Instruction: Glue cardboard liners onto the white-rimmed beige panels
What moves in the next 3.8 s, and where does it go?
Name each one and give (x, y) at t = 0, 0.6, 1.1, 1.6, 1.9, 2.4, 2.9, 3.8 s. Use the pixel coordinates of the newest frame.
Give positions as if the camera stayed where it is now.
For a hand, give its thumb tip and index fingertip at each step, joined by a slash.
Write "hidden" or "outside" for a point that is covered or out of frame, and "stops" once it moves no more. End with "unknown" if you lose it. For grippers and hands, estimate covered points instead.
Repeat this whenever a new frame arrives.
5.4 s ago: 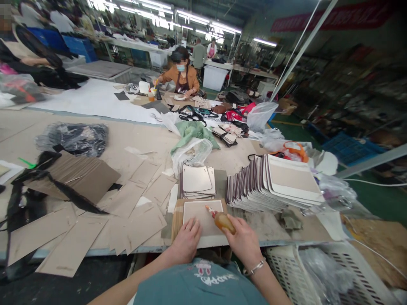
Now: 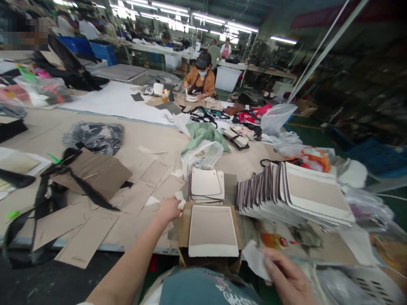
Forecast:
white reinforcing strip: hidden (217, 243) (214, 213) stops
left hand: (183, 209)/(183, 204) (208, 255)/(206, 252) (201, 214)/(196, 219) (199, 214)/(196, 209) (202, 231)/(202, 216) (206, 237)/(203, 216) (205, 237)/(201, 215) (205, 234)/(204, 215)

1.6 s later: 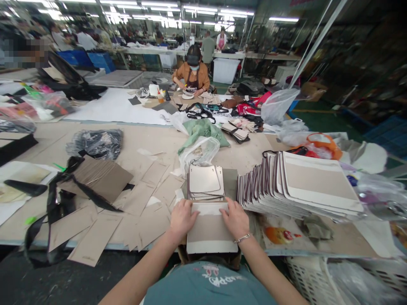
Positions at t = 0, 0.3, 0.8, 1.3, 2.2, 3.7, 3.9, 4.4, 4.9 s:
left hand: (195, 211)/(192, 207) (197, 228)/(198, 213) (202, 234)/(199, 213) (202, 233)/(197, 212) (202, 230)/(200, 212) (195, 234)/(193, 218) stops
right hand: (224, 209)/(227, 199) (219, 221)/(220, 207) (211, 230)/(214, 211) (211, 229)/(214, 211) unknown

